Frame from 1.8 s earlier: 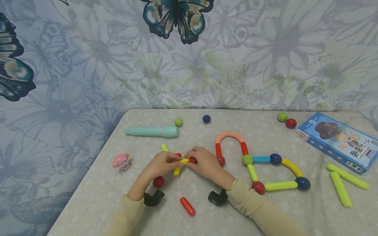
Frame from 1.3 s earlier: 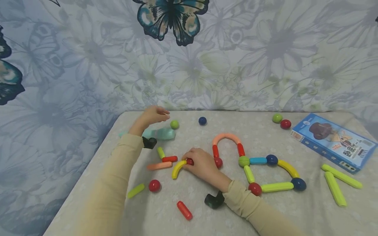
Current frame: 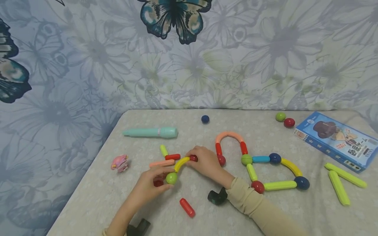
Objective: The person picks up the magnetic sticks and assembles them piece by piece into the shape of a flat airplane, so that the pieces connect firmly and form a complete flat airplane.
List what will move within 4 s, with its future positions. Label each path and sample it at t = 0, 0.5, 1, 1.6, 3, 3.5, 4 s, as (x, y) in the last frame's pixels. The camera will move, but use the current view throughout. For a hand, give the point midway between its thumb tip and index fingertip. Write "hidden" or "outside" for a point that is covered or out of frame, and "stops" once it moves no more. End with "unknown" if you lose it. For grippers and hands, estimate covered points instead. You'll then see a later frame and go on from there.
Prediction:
green magnetic ball: (171, 178) (173, 176) (174, 177) (176, 179) (177, 181) (180, 182) (181, 183)
long lime-green magnetic stick: (339, 187) (339, 187) (339, 187) (339, 187) (339, 187) (333, 184) (321, 173)
right hand: (181, 161) (181, 161) (181, 162) (181, 162) (270, 161) (334, 197) (308, 181)

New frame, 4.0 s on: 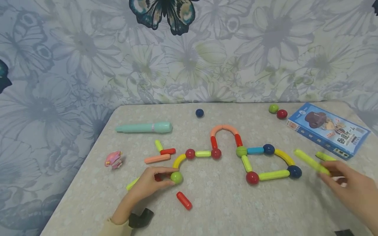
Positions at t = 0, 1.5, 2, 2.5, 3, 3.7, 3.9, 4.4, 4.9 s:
long lime-green magnetic stick: (312, 163) (194, 174) stops
red magnetic ball: (282, 114) (282, 114) (282, 114) (282, 114) (282, 114) (243, 149) (229, 161) (215, 174) (212, 172)
right hand: (301, 170) (196, 174) (197, 172) (215, 163) (281, 110) unknown

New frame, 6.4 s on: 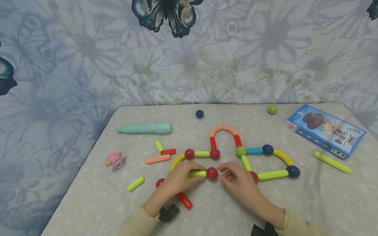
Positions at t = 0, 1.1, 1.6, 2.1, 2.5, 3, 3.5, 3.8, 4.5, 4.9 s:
long lime-green magnetic stick: (196, 174) (196, 173) (196, 173) (196, 174) (196, 175) (197, 178) (198, 178) (198, 178) (202, 171) (203, 168)
short red magnetic stick: (185, 201) (210, 197) (225, 169) (221, 162) (216, 165) (214, 167) (215, 166) (215, 166) (217, 160) (216, 156)
left hand: (200, 175) (201, 175) (200, 175) (200, 176) (201, 178) (201, 180) (203, 180) (203, 180) (206, 173) (206, 169)
right hand: (209, 178) (207, 192) (219, 162) (215, 157) (213, 158) (210, 160) (212, 164) (227, 178) (238, 173) (237, 169)

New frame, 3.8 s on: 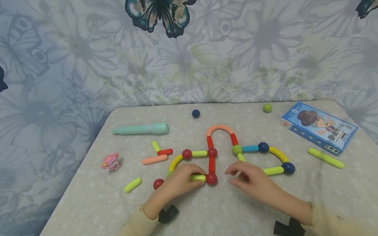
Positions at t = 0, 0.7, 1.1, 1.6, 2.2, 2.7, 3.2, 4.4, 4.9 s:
curved yellow magnetic stick: (175, 161) (177, 156) (177, 154) stops
long lime-green magnetic stick: (196, 178) (199, 171) (200, 167) stops
red magnetic ball: (211, 179) (213, 172) (214, 168) stops
short red magnetic stick: (212, 165) (213, 159) (213, 155) stops
long lime-green magnetic stick: (326, 158) (326, 158) (326, 158) (326, 158) (326, 158) (324, 157) hidden (221, 185) (221, 185)
multicolored magnetic airplane assembly: (237, 150) (232, 147) (232, 145) stops
left hand: (200, 179) (203, 172) (203, 169) (203, 168) stops
right hand: (224, 176) (235, 171) (234, 167) (232, 167) (240, 161) (320, 160) unknown

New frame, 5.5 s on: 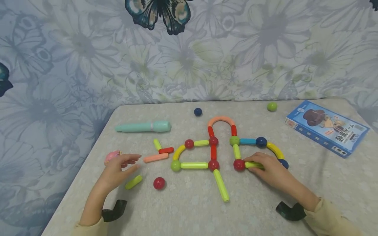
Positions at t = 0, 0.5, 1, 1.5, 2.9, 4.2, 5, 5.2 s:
curved yellow magnetic stick: (178, 151) (178, 151) (178, 151) (178, 151) (178, 151) (180, 143) stops
green magnetic ball: (176, 166) (176, 166) (176, 166) (176, 166) (176, 166) (177, 156) (179, 153) (180, 154)
long lime-green magnetic stick: (194, 165) (194, 165) (194, 165) (194, 165) (194, 165) (195, 155) (197, 152) (197, 153)
red magnetic ball: (214, 166) (214, 166) (214, 166) (214, 166) (214, 166) (213, 156) (215, 152) (215, 152)
short red magnetic stick: (214, 153) (214, 153) (214, 153) (214, 153) (214, 153) (214, 145) (215, 141) (215, 141)
long lime-green magnetic stick: (221, 186) (221, 186) (221, 186) (221, 186) (221, 186) (218, 176) (221, 171) (221, 171)
long peach magnetic stick: (156, 157) (158, 156) (230, 182) (253, 204) (241, 187) (235, 177) (233, 172) (233, 172)
left hand: (137, 159) (153, 157) (223, 174) (248, 199) (216, 202) (208, 165) (212, 162) (213, 164)
right hand: (241, 166) (241, 165) (242, 165) (242, 165) (241, 166) (237, 157) (236, 153) (237, 151)

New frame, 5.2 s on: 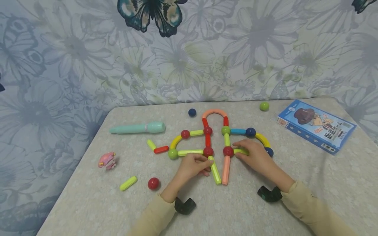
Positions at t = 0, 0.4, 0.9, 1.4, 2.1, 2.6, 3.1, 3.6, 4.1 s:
green magnetic ball: (265, 106) (265, 106) (265, 106) (265, 106) (265, 106) (265, 106) (263, 108) (254, 158) (224, 191)
right hand: (230, 150) (230, 162) (226, 162) (227, 159) (227, 159) (258, 108) (257, 107) (250, 155) (221, 191)

